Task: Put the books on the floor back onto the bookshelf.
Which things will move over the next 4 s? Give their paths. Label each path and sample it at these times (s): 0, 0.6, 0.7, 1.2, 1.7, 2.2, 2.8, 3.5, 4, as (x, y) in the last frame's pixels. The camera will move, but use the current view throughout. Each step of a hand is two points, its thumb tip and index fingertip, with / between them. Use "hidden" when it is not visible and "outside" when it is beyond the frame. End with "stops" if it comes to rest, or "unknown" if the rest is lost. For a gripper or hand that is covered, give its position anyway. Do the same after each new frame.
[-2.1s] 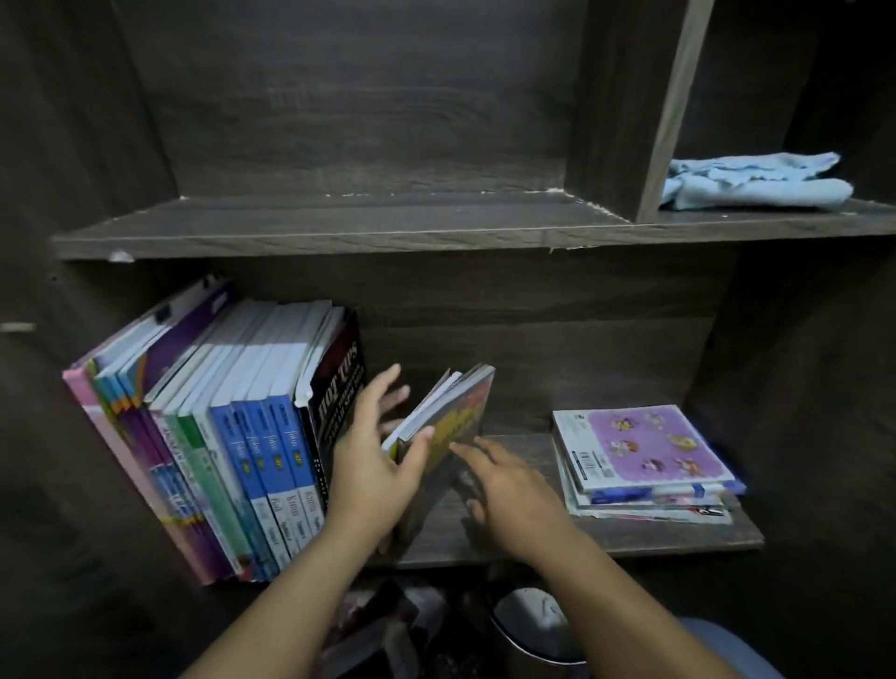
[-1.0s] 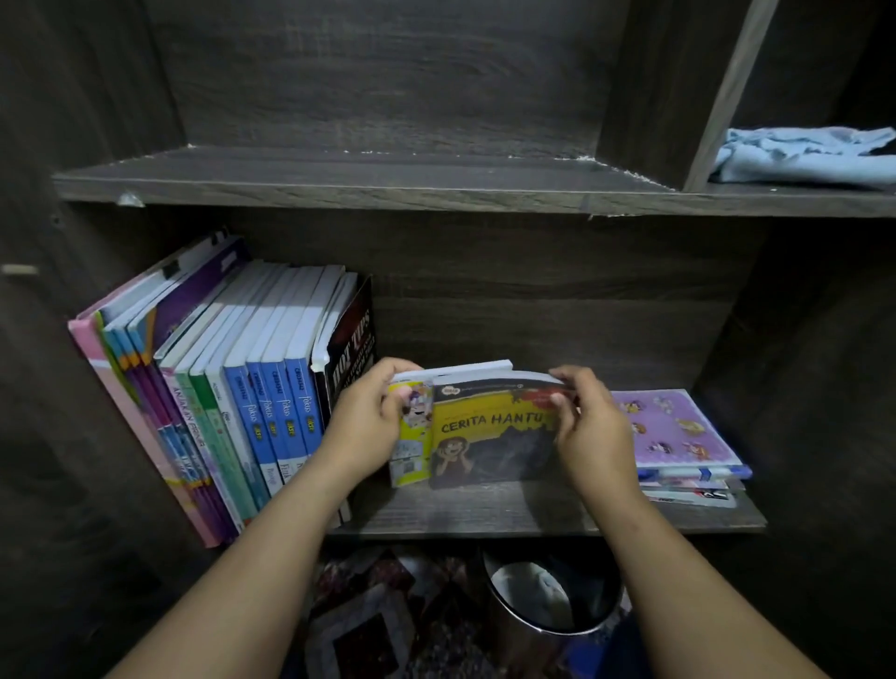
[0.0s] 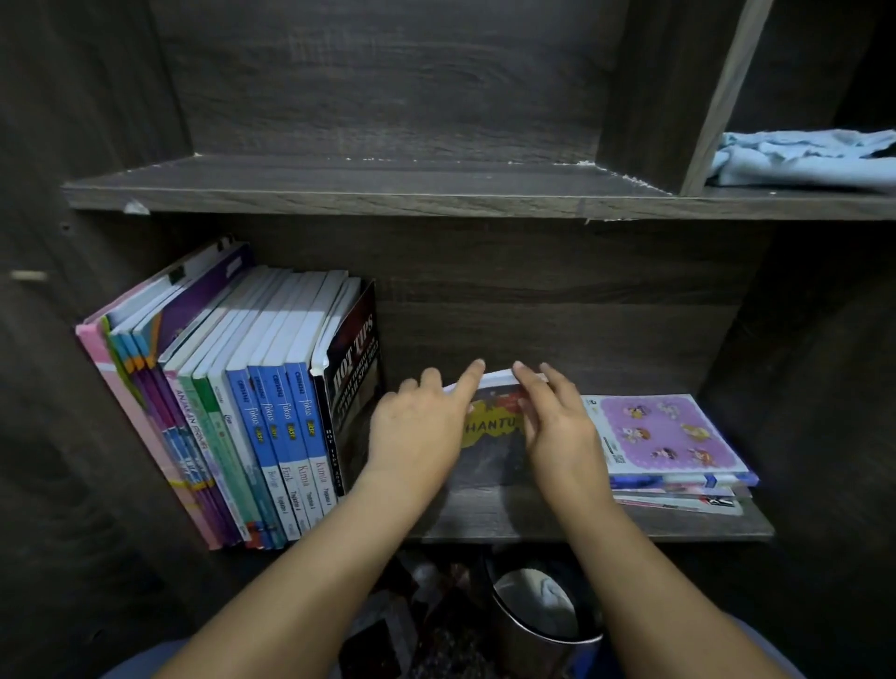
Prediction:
yellow and grey Cerita Hantu book: (493, 437) (379, 330) (365, 330) (365, 368) (364, 411) stops
lime-yellow cartoon book: (493, 377) (368, 323) (357, 323) (350, 367) (358, 363) stops
purple cartoon book: (661, 434) (661, 434) (661, 434) (661, 434) (661, 434) (675, 420) (594, 427) (471, 391) (394, 387)
blue paperback book: (683, 480) (683, 480) (683, 480) (683, 480) (683, 480) (701, 460) (620, 446) (507, 357) (413, 386)
left hand: (463, 399)/(483, 348) (373, 368)/(371, 346) (376, 370)/(363, 350) (423, 402)/(418, 353) (626, 486)/(625, 448) (623, 463)/(635, 426) (536, 495)/(529, 459) (391, 436)/(376, 397) (341, 387)/(333, 347)
right hand: (524, 406)/(516, 363) (481, 445)/(471, 398) (479, 451)/(469, 408) (541, 451)/(532, 416) (692, 479)/(676, 448) (703, 469)/(690, 439) (601, 413)/(646, 381) (475, 403)/(479, 349) (391, 453)/(425, 356)

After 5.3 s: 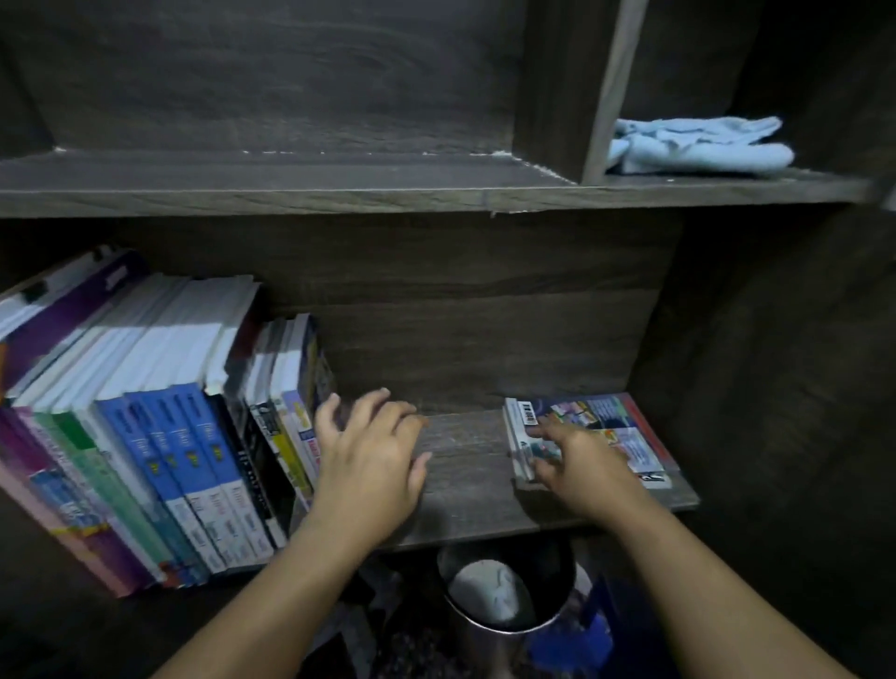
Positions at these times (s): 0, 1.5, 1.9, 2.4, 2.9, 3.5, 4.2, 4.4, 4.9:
pair of colourful comic books: (595, 437) (539, 443) (528, 444) (502, 405) (460, 380) (344, 396) (333, 412) stops
left hand: (420, 464)/(413, 429) (505, 485)/(497, 447) (489, 479)/(480, 441) (463, 498)/(468, 466) (311, 417)/(301, 385) (260, 398)/(251, 373) (280, 404)/(267, 381) (314, 418)/(305, 391) (649, 555)/(643, 508)
right hand: (531, 460)/(524, 428) (579, 451)/(614, 443) (571, 442)/(598, 453) (517, 393)/(550, 356) (454, 388)/(475, 339) (328, 432)/(361, 353) (349, 461)/(347, 405) (401, 435)/(402, 386) (729, 605)/(720, 537)

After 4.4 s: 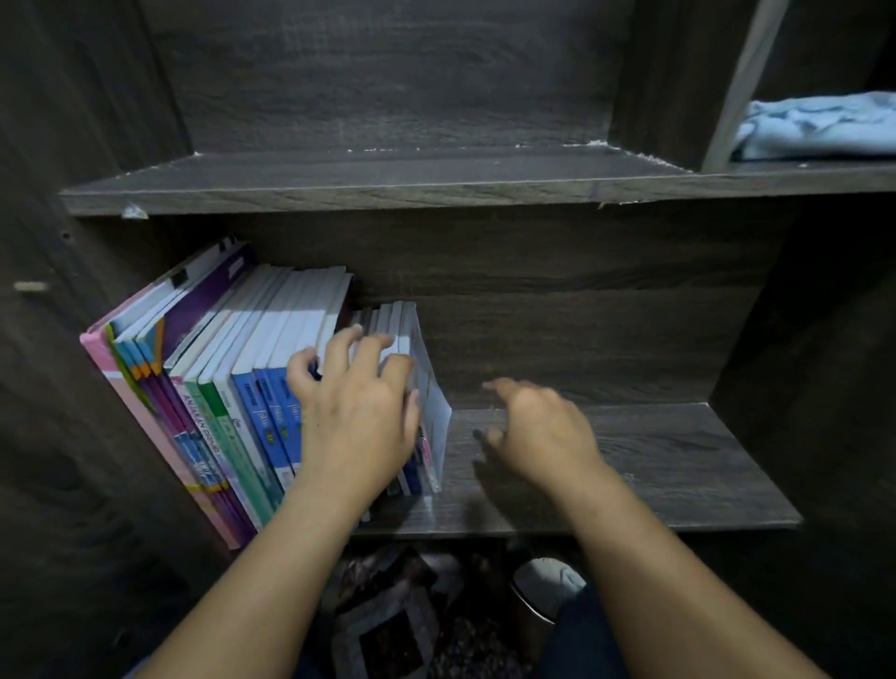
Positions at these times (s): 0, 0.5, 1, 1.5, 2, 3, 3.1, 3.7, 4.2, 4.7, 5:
grey paperback book: hidden hidden outside outside outside outside outside outside outside outside (670, 452)
dark Thailand book: hidden hidden hidden outside outside outside outside outside outside (874, 664) (617, 478)
left hand: (404, 402)/(397, 376) (758, 569)/(750, 519) outside outside outside outside outside outside outside outside/(889, 585) (598, 449)/(593, 424)
right hand: (484, 424)/(484, 376) (855, 634)/(843, 560) outside outside outside outside outside outside outside outside (727, 443)/(710, 415)

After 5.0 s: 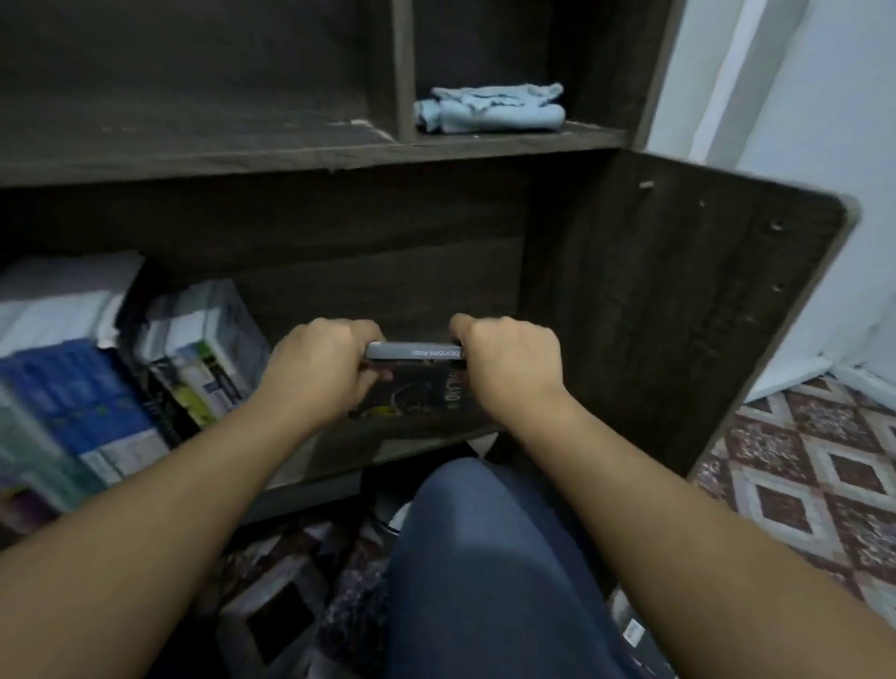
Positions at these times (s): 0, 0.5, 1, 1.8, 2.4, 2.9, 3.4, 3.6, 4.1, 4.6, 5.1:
grey paperback book: (416, 353) (360, 419) (364, 415) (356, 413) (343, 399) (272, 379) (244, 374) (248, 377) (224, 320) (224, 320) (227, 334)
dark Thailand book: (413, 392) (380, 387) (381, 378) (366, 376) (355, 429) (277, 384) (245, 368) (250, 371) (233, 343) (198, 317) (104, 463)
left hand: (388, 369)/(384, 351) (324, 495)/(315, 461) (356, 463)/(335, 416) (333, 454)/(319, 441) (328, 457)/(314, 436) (282, 435)/(275, 427) (273, 422)/(264, 440) (276, 417)/(264, 432) (269, 364)/(248, 325) (257, 364)/(236, 311) (180, 407)/(223, 337)
right hand: (470, 344)/(459, 327) (403, 419)/(388, 411) (425, 432)/(389, 399) (407, 463)/(416, 385) (417, 414)/(410, 372) (307, 383)/(279, 328) (282, 412)/(272, 345) (300, 411)/(277, 353) (307, 407)/(280, 356) (297, 398)/(282, 357) (271, 400)/(252, 329)

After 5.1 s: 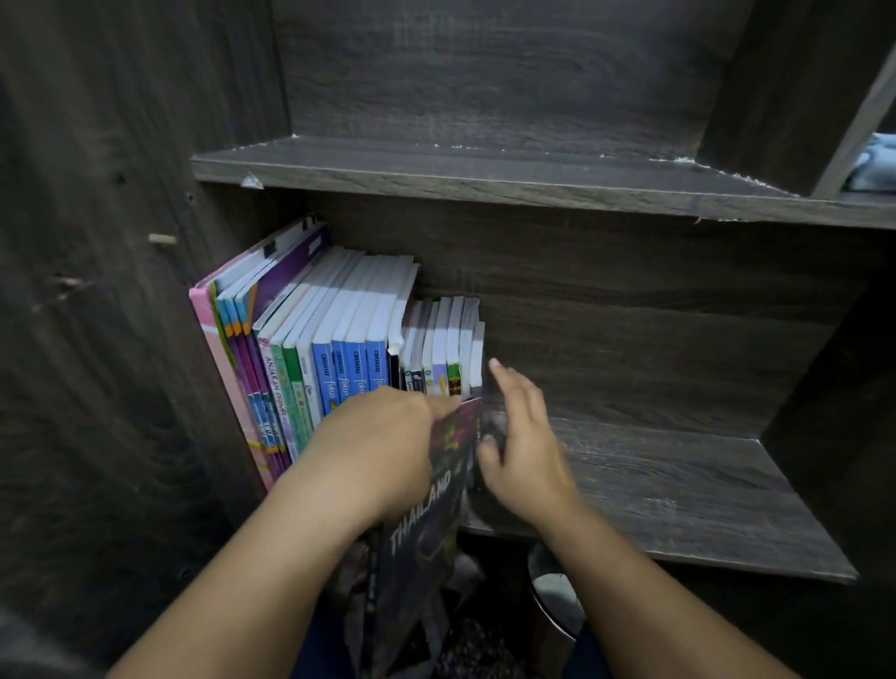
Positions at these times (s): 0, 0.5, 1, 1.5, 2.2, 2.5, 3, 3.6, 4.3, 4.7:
yellow and grey Cerita Hantu book: (419, 370) (419, 370) (419, 370) (419, 370) (419, 370) (419, 370) (419, 370) (419, 370) (439, 416) (469, 391)
purple cartoon book: (428, 364) (428, 364) (448, 340) (474, 366) (486, 390) (468, 344) (446, 346) (436, 471) (392, 492) (423, 469)
blue paperback book: (440, 364) (440, 364) (460, 338) (495, 373) (511, 384) (496, 385) (488, 386) (480, 372) (452, 338) (503, 380)
pair of colourful comic books: (459, 357) (459, 357) (485, 317) (521, 318) (542, 322) (524, 319) (521, 322) (516, 319) (474, 318) (528, 314)
grey paperback book: (477, 364) (476, 337) (490, 337) (531, 347) (541, 351) (517, 347) hidden hidden hidden hidden
dark Thailand book: (424, 525) (387, 523) (440, 474) (472, 434) (469, 325) (457, 325) (457, 325) (457, 325) (452, 380) (499, 382)
left hand: (431, 434)/(485, 371) (394, 427)/(438, 383) (413, 416)/(458, 366) (424, 381)/(445, 338) (435, 402)/(442, 339) (473, 421)/(471, 362) (462, 403)/(438, 370) (401, 445)/(430, 342) (351, 430)/(404, 343) (392, 408)/(432, 312)
right hand: (487, 439)/(492, 360) (432, 390)/(420, 355) (448, 390)/(442, 357) (483, 387)/(490, 363) (510, 410)/(503, 348) (509, 409)/(494, 342) (502, 392)/(498, 342) (467, 382)/(487, 344) (426, 385)/(427, 353) (484, 377)/(493, 353)

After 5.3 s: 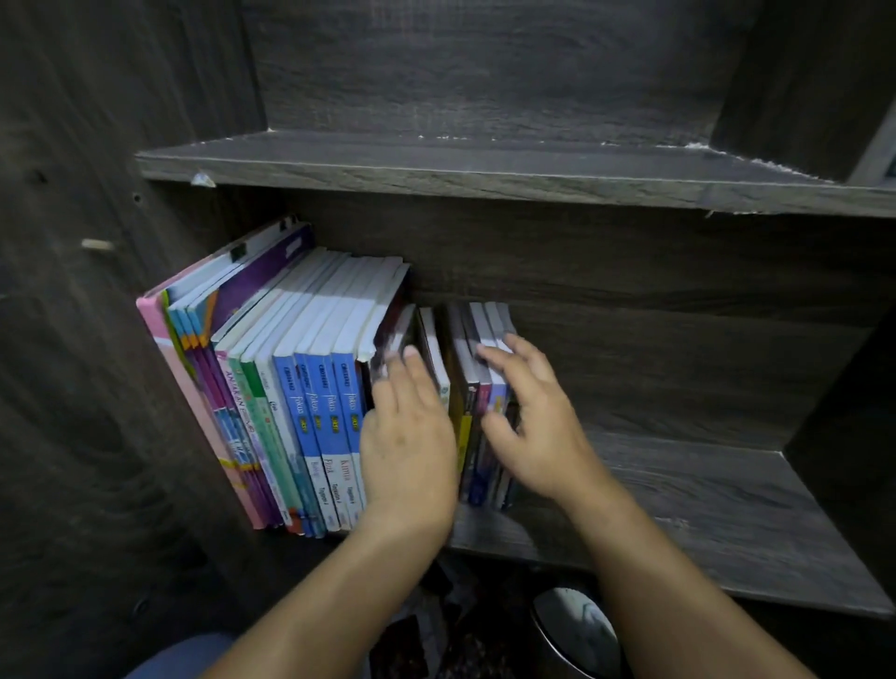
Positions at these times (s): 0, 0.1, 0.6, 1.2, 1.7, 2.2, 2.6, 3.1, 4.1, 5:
yellow and grey Cerita Hantu book: (463, 413) (470, 407) (489, 384) (470, 375) (367, 373) stops
lime-yellow cartoon book: (399, 336) (399, 336) (434, 357) (422, 344) (412, 344) (378, 488) (376, 485) (446, 518) (420, 352) (409, 387)
purple cartoon book: (435, 367) (442, 370) (436, 368) (419, 355) (416, 348) (407, 538) (409, 536) (471, 551) (430, 357) (418, 389)
blue paperback book: (493, 392) (494, 395) (488, 402) (463, 380) (482, 380) (434, 418) (417, 344) (481, 374) (439, 403) (439, 403)
pair of colourful comic books: (500, 328) (500, 330) (495, 336) (475, 335) (498, 329) (451, 397) (440, 331) (506, 335) (460, 404) (460, 404)
grey paperback book: (511, 343) (514, 350) (504, 342) (489, 341) (484, 406) (480, 472) (474, 480) (515, 471) (482, 441) (482, 441)
dark Thailand book: (479, 399) (486, 398) (510, 400) (497, 381) (381, 371) stops
left hand: (417, 419)/(399, 343) (410, 420)/(400, 348) (458, 385)/(401, 331) (423, 396)/(396, 335) (401, 409)/(389, 329) (332, 521)/(346, 395) (344, 531)/(353, 396) (392, 506)/(412, 372) (428, 440)/(411, 350) (424, 469)/(412, 388)
right hand: (487, 408)/(478, 348) (494, 421)/(487, 347) (501, 419)/(477, 343) (454, 408)/(455, 354) (472, 385)/(481, 356) (435, 400)/(429, 349) (402, 365)/(424, 352) (500, 367)/(509, 359) (478, 383)/(447, 348) (461, 421)/(463, 348)

